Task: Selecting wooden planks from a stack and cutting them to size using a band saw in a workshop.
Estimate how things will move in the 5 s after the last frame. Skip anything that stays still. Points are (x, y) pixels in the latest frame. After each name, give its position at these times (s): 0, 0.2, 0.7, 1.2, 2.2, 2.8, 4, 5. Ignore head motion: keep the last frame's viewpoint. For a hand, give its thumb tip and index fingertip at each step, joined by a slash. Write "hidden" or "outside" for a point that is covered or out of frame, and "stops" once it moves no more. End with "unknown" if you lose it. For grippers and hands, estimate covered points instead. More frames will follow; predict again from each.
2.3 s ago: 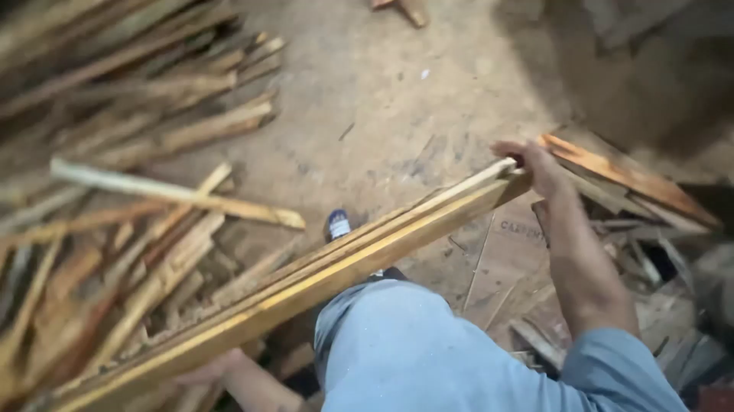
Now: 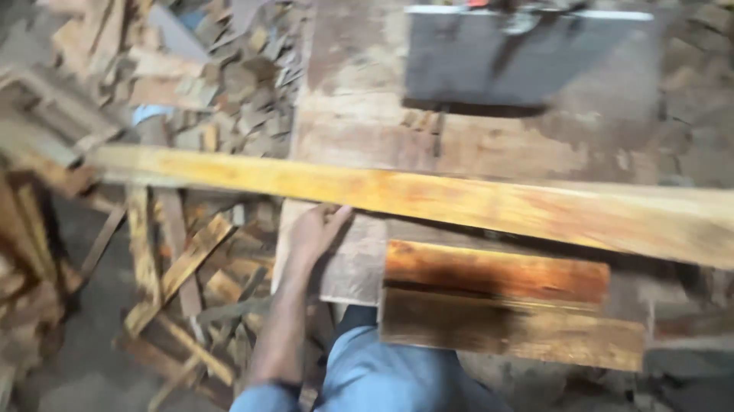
bundle of long yellow planks: (413, 197) (411, 194) (446, 202) (463, 202) (377, 196) (306, 194) (242, 191) (256, 178)
left hand: (358, 202)/(355, 201) (514, 249)/(509, 189) (568, 236)/(585, 171) (568, 236)/(579, 177) (520, 208)/(524, 188) (410, 229)/(402, 176) (326, 206)/(291, 181) (207, 168)/(222, 164)
right hand: (693, 128)/(698, 142) (713, 160)/(711, 174) (693, 174)/(645, 170) (691, 172)/(624, 179) (512, 247)/(523, 169) (461, 216)/(470, 186) (425, 199)/(433, 177) (380, 209)/(391, 164)

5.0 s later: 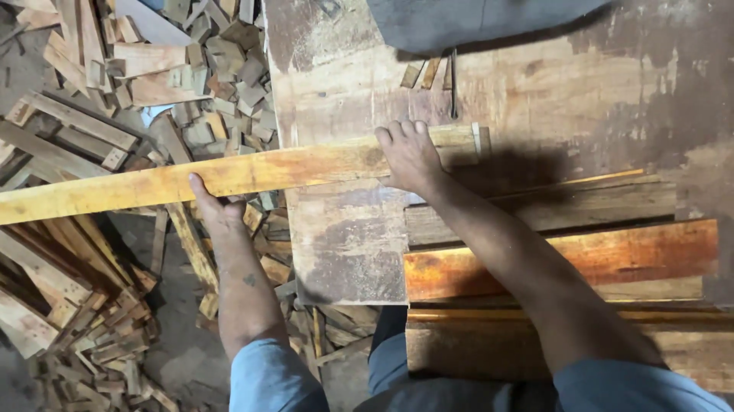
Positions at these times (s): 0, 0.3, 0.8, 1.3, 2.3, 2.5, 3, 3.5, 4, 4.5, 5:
bundle of long yellow planks: (235, 175) (236, 159) (237, 141) (244, 123) (223, 183) (229, 184) (367, 158) (422, 152) (395, 173) (474, 158) (533, 159)
short orange plank: (562, 261) (562, 261) (562, 261) (562, 261) (562, 261) (562, 261) (562, 261) (569, 256) (579, 148) (608, 119) (643, 120)
left hand: (188, 170)/(206, 160) (187, 160)/(204, 152) (180, 147)/(197, 139) (176, 132)/(193, 123) (233, 185)/(219, 181) (311, 190)/(279, 144) (449, 170)/(436, 119) (568, 296)/(563, 212) (547, 197)/(558, 124) (577, 158)/(593, 92) (597, 137)/(603, 102)
right hand: (380, 182)/(382, 126) (379, 168)/(382, 114) (377, 148)/(378, 92) (376, 131)/(375, 68) (383, 184)/(380, 130) (382, 183)/(377, 131) (530, 155)/(551, 105) (610, 158)/(628, 93) (685, 100)/(686, 44) outside (731, 128)/outside

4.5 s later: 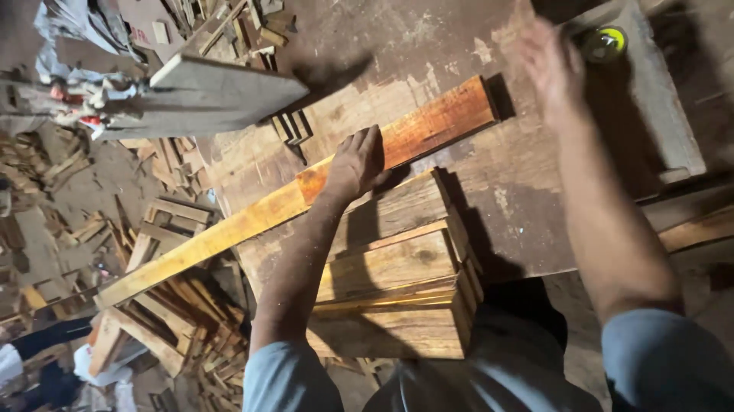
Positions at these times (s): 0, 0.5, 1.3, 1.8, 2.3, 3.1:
bundle of long yellow planks: (275, 207) (290, 203) (246, 213) (254, 215) (254, 216) (241, 225)
short orange plank: (396, 140) (404, 138) (402, 127) (396, 141) (394, 144) (382, 156)
left hand: (388, 175)/(373, 125) (393, 156)/(383, 129) (371, 137)/(365, 116) (343, 178)/(329, 156) (336, 171)/(329, 155) (348, 166)/(340, 148)
right hand: (544, 39)/(525, 30) (478, 122)/(495, 103) (484, 98)/(503, 62) (503, 106)/(532, 102) (465, 96)/(498, 78) (359, 194)/(329, 154)

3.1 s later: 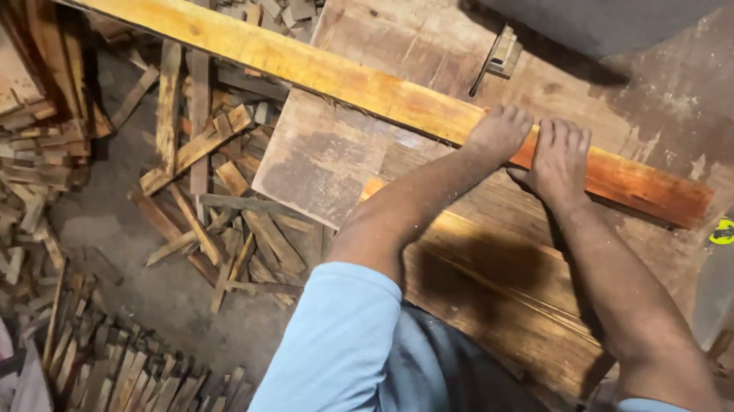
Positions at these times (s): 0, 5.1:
bundle of long yellow planks: (338, 78) outside
short orange plank: (596, 172) (610, 73)
left hand: (513, 138)/(523, 116) (428, 41)/outside
right hand: (508, 173)/(543, 120) (539, 87)/(590, 41)

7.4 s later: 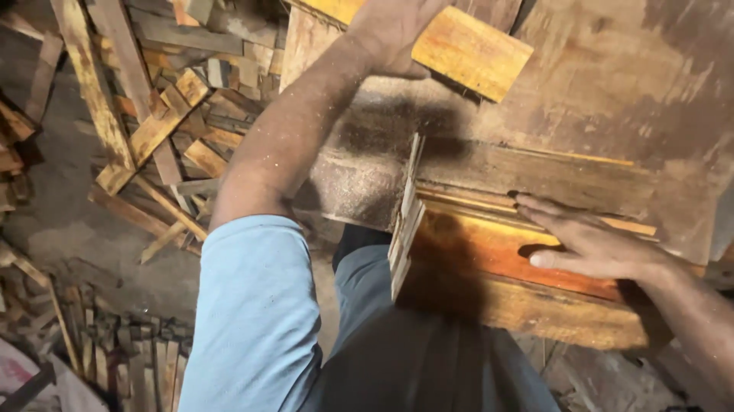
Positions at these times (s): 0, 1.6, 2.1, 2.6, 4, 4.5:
bundle of long yellow planks: (338, 9) (389, 41) (375, 36) (365, 41) (625, 105) (556, 85)
short orange plank: (550, 261) (571, 254) (571, 254) (571, 254) (578, 221) (639, 88)
left hand: (427, 74)/outside (307, 73)/outside (316, 66)/outside (317, 68)/outside (541, 260)/(569, 183) (581, 117)/(642, 52)
right hand: (536, 255)/(525, 202) (669, 112)/(655, 113) unknown

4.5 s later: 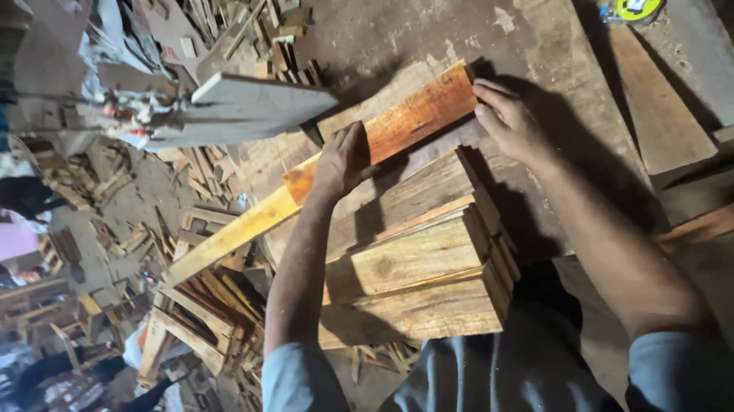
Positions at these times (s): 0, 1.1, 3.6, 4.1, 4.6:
bundle of long yellow planks: (287, 200) (316, 181) hidden hidden (251, 208)
short orange plank: (384, 132) (399, 128) hidden hidden hidden
left hand: (374, 171)/(355, 124) (388, 169)/(373, 118) unknown
right hand: (478, 110)/(478, 87) (482, 126)/(486, 96) unknown

